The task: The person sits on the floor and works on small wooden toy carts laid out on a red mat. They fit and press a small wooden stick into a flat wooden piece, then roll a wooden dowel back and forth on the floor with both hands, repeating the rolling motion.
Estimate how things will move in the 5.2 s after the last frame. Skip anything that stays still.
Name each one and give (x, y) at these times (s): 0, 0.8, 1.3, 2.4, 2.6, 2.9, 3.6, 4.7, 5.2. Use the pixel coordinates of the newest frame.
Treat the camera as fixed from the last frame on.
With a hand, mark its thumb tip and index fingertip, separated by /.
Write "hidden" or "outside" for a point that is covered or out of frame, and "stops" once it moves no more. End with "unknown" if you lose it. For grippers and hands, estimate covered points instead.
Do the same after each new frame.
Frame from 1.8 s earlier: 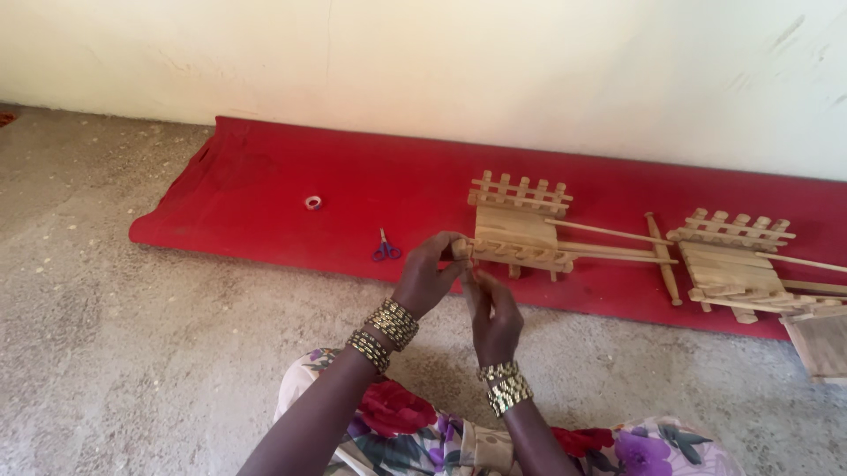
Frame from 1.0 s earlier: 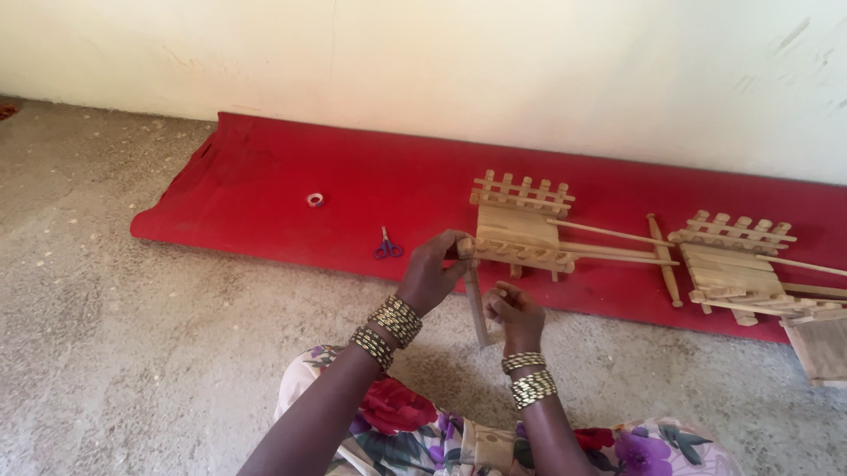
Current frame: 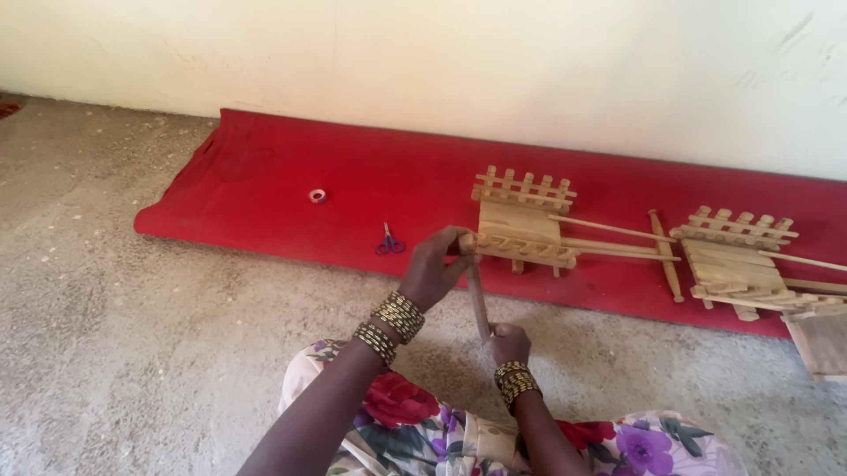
left hand: (472, 257)/(469, 238) (475, 262)/(475, 237) (477, 253)/(476, 231) (491, 259)/(481, 255) (492, 265)/(493, 239) (481, 261)/(489, 229) (477, 248)/(467, 230) (470, 255)/(464, 238) (475, 261)/(476, 237)
right hand: (494, 332)/(487, 322) (490, 286)/(487, 273) (491, 288)/(492, 275) (498, 239)/(490, 233) (500, 255)/(491, 244) (500, 256)/(497, 244) (484, 276)/(484, 266) (481, 337)/(477, 335) (483, 275)/(478, 263)

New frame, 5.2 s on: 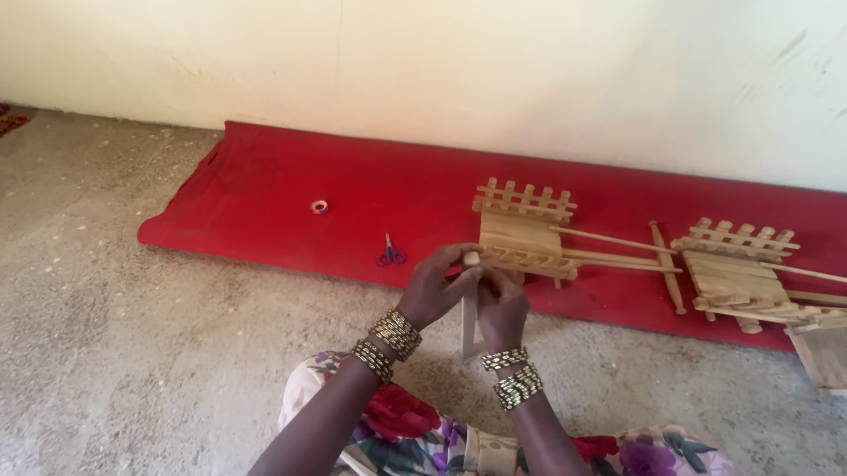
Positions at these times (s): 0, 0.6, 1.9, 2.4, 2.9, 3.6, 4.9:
wooden dowel: (470, 309) (467, 301) (471, 289) (457, 294) (473, 295) (474, 296) (471, 302)
left hand: (476, 272)/(477, 249) (468, 264)/(465, 242) (458, 259)/(460, 234) (438, 252)/(434, 237) (466, 264)/(471, 246) stops
right hand: (484, 286)/(479, 274) (476, 283)/(478, 275) (483, 299)/(479, 292) (483, 324)/(477, 311) (478, 276)/(476, 272) (477, 281)/(481, 266) (477, 295)/(478, 287)

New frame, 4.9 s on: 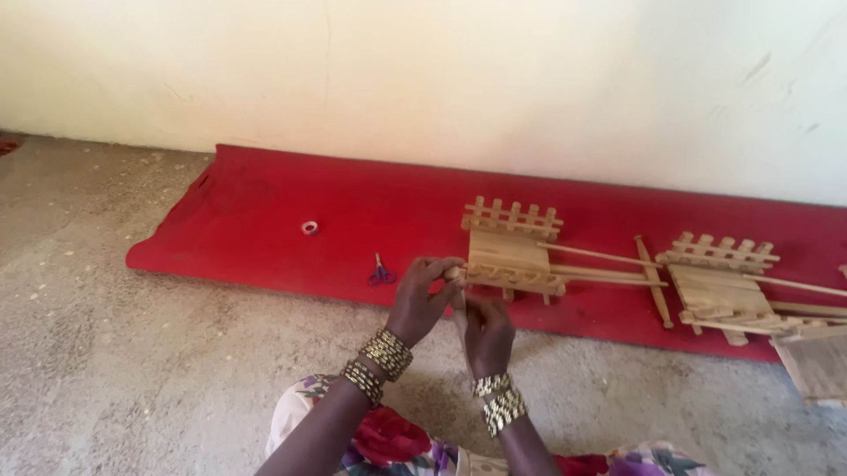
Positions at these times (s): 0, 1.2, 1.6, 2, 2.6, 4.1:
wooden dowel: (462, 320) (462, 332) (456, 323) (454, 316) (473, 337) (448, 319)
left hand: (459, 284)/(458, 263) (465, 289)/(466, 267) (450, 285)/(443, 264) (453, 281)/(450, 256) (477, 294)/(472, 278) (445, 286)/(443, 269)
right hand: (468, 313)/(469, 305) (473, 313)/(472, 299) (472, 335)/(466, 326) (463, 302)/(462, 293) (475, 298)/(466, 276) (454, 310)/(452, 304)

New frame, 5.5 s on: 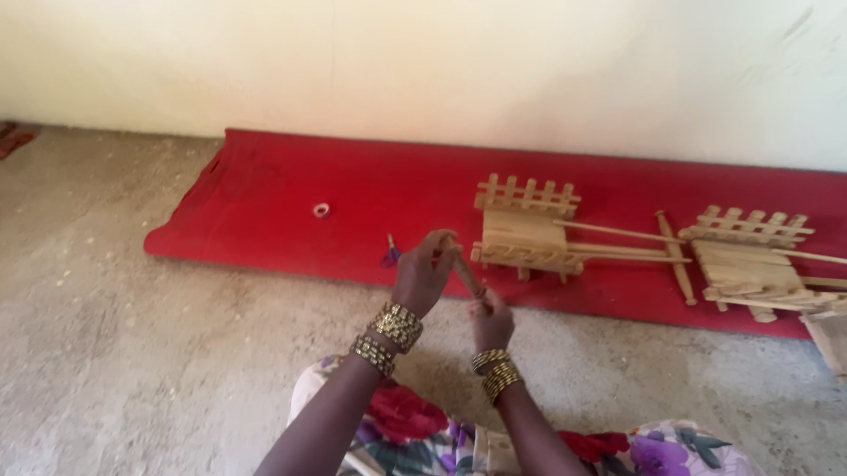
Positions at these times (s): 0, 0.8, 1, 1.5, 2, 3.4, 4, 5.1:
wooden dowel: (471, 284) (468, 287) (471, 292) (457, 288) (469, 302) (458, 291) (462, 283) (464, 281)
left hand: (458, 247)/(453, 234) (454, 264)/(449, 241) (454, 268)/(450, 255) (430, 268)/(430, 260) (437, 289)/(442, 275) (435, 270)/(429, 238) (450, 269)/(452, 251) (464, 261)/(458, 240)
right hand: (476, 303)/(481, 287) (485, 296)/(479, 285) (494, 306)/(492, 304) (475, 295)/(471, 287) (504, 310)/(496, 307) (486, 321)/(483, 294) (461, 284)/(461, 270) (458, 292)/(474, 258)

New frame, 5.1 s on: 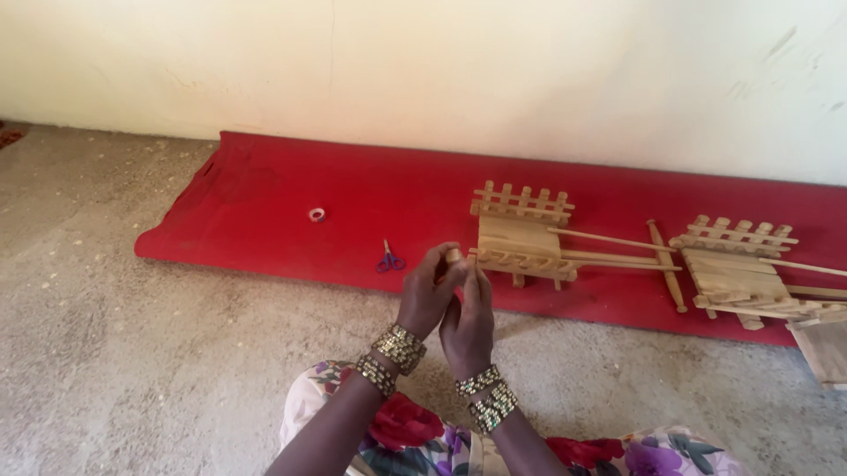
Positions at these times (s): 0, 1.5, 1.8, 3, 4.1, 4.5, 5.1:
wooden dowel: (459, 287) (498, 307) (501, 304) (489, 295) (517, 360) (509, 342) (502, 338)
left hand: (460, 267)/(454, 246) (503, 281)/(502, 264) (509, 275)/(506, 260) (453, 269)/(453, 258) (466, 343)/(467, 338) (463, 338)/(465, 331) (475, 339)/(475, 335)
right hand: (453, 298)/(470, 265) (508, 266)/(499, 255) (514, 273)/(503, 259) (520, 305)/(518, 298) (508, 352)/(513, 350) (523, 337)/(524, 335) (492, 337)/(490, 335)

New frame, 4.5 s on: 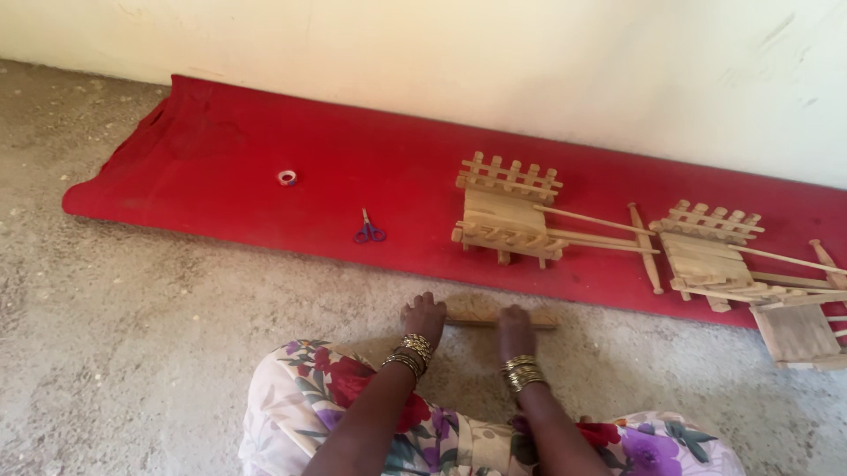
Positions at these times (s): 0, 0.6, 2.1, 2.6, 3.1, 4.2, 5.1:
wooden dowel: (484, 321) (477, 317) (473, 324) (467, 306) (479, 325) (478, 310) (485, 308)
left hand: (438, 316)/(440, 309) (449, 318)/(450, 313) (433, 319)/(437, 310) (433, 306)/(436, 294) (447, 306)/(454, 300) (464, 322)/(478, 292) (420, 302)/(420, 303)
right hand: (499, 316)/(499, 314) (468, 316)/(465, 314) (482, 323)/(474, 322) (524, 307)/(518, 301) (475, 314)/(474, 309) (503, 309)/(508, 309) (437, 322)/(436, 306)

